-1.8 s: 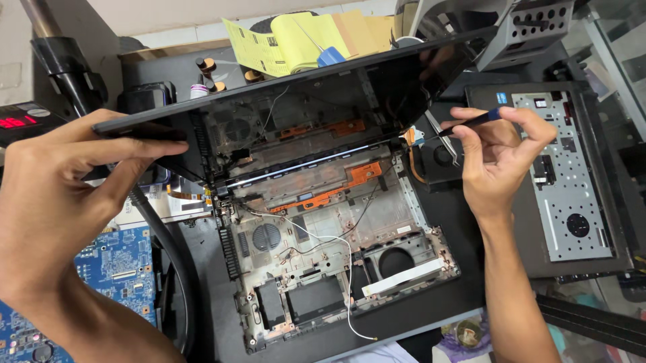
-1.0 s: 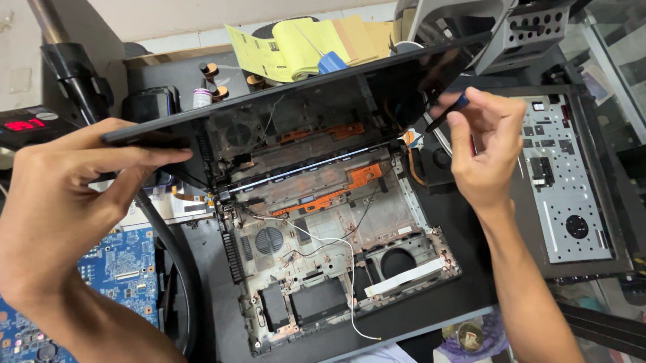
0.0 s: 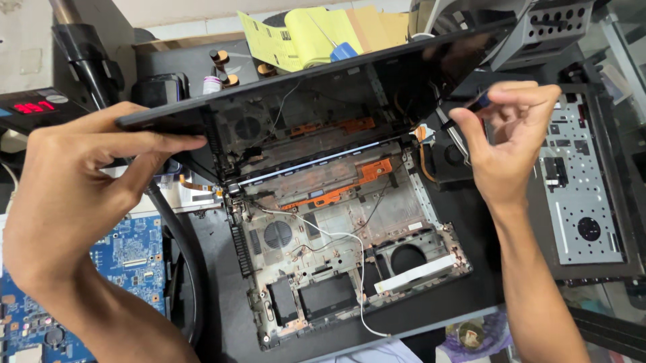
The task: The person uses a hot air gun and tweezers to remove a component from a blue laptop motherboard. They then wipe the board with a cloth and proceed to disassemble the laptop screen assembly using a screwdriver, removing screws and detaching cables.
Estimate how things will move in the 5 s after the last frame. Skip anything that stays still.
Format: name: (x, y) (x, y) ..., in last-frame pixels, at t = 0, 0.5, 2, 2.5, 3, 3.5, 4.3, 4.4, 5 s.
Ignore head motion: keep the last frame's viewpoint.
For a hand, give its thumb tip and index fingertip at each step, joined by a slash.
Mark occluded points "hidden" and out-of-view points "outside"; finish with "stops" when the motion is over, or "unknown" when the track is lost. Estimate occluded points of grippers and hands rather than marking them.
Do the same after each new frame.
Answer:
black screwdriver with blue cap: (454, 120) (455, 126) (441, 126) (348, 156) (231, 131) (240, 134) (266, 147) (270, 147) (358, 140)
opened laptop with glossy black screen: (319, 112) (321, 113) (314, 118) (312, 122) (300, 130) (290, 133) stops
left hand: (166, 152)/(196, 126) (165, 154)/(195, 128) (172, 156)/(198, 130) (177, 156)/(204, 132) (179, 159)/(204, 139) (189, 164)/(204, 143) (206, 171)/(206, 152) (207, 170)/(206, 153) (208, 168)/(200, 155)
right hand: (461, 110)/(499, 98) (459, 112)/(500, 102) (448, 118)/(484, 105) (377, 151)/(421, 133) (259, 116)/(309, 102) (274, 116)/(325, 113) (306, 132)/(355, 129) (308, 132)/(358, 128) (415, 136)/(489, 125)

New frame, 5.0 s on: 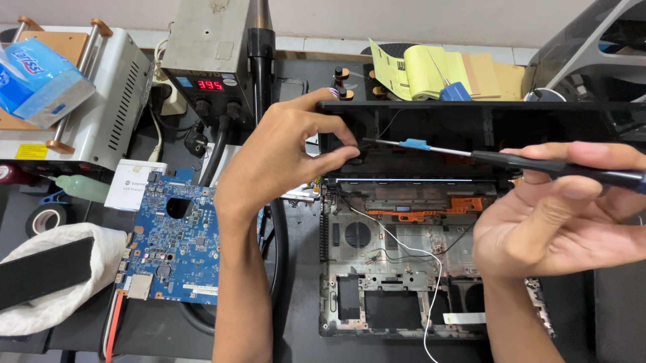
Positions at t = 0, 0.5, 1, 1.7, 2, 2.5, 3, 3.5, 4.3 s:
black screwdriver with blue cap: (500, 159) (485, 162) (478, 172) (494, 301) (468, 298) (451, 309) (495, 266) (578, 177) (566, 185)
opened laptop with glossy black screen: (439, 138) (444, 140) (437, 142) (446, 147) (466, 144) (476, 127) (473, 138) stops
left hand: (354, 154)/(350, 142) (354, 158)/(350, 144) (355, 178)/(360, 137) (418, 142)/(418, 107) (455, 120)/(440, 115) (451, 82)/(448, 74) (457, 110)/(456, 100) (462, 108)/(459, 96) (463, 109)/(458, 96)
right hand: (568, 165)/outside (553, 167)/outside (495, 176)/(559, 149) (431, 343)/(434, 281) (410, 331)/(424, 302) (400, 337)/(419, 320) (504, 279)/(492, 244) (578, 183)/(631, 176) (557, 182)/(606, 180)

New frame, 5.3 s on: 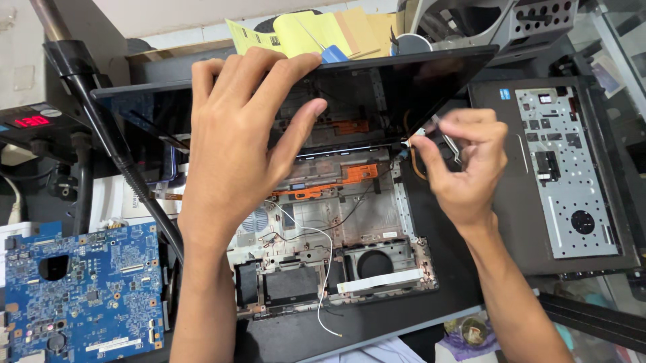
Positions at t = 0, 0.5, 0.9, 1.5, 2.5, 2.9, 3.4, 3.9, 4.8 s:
black screwdriver with blue cap: (426, 133) (430, 134) (426, 134) (420, 139) (421, 147) (526, 147) (523, 175) (527, 181) (527, 181)
opened laptop with glossy black screen: (298, 111) (300, 130) (302, 125) (299, 129) (315, 129) (305, 119) (318, 127) stops
thin black antenna wire: (341, 222) (341, 222) (341, 222) (341, 222) (341, 222) (341, 222) (341, 222) (361, 202) (388, 174)
left hand: (320, 104)/(313, 63) (309, 113)/(309, 104) (315, 111)/(323, 86) (288, 128)/(333, 85) (289, 129)/(322, 96) (316, 111)/(329, 78) (357, 125)/(380, 97) (374, 190)/(384, 170) (375, 192)/(390, 170)
right hand: (424, 137)/(451, 124) (426, 138)/(452, 125) (427, 141)/(450, 129) (420, 145)/(447, 136) (432, 148)/(459, 141) (516, 125)/(552, 115) (506, 155)/(509, 138) (415, 144)/(425, 127) (410, 146)/(414, 141)

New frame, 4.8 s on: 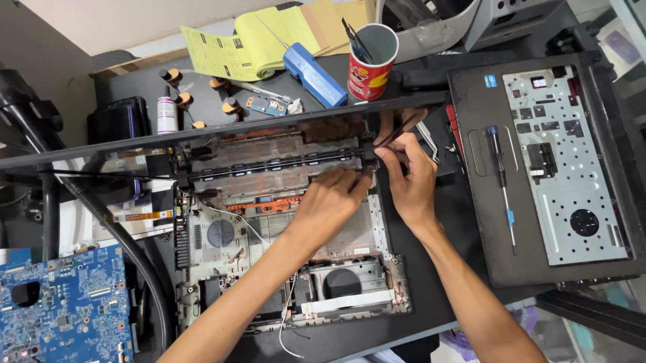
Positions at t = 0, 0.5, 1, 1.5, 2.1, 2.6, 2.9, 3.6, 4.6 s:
thin black antenna wire: (361, 177) (361, 164) (363, 175) (357, 167) (368, 165) (370, 172) (369, 169) (370, 181) (346, 179)
left hand: (347, 198)/(361, 174) (360, 172)/(360, 166) (356, 194)/(364, 178) (350, 183)/(355, 172) (350, 178)/(368, 170) (357, 186)/(366, 183) (356, 178)/(363, 173) (359, 193)/(359, 192) (348, 187)/(352, 181)

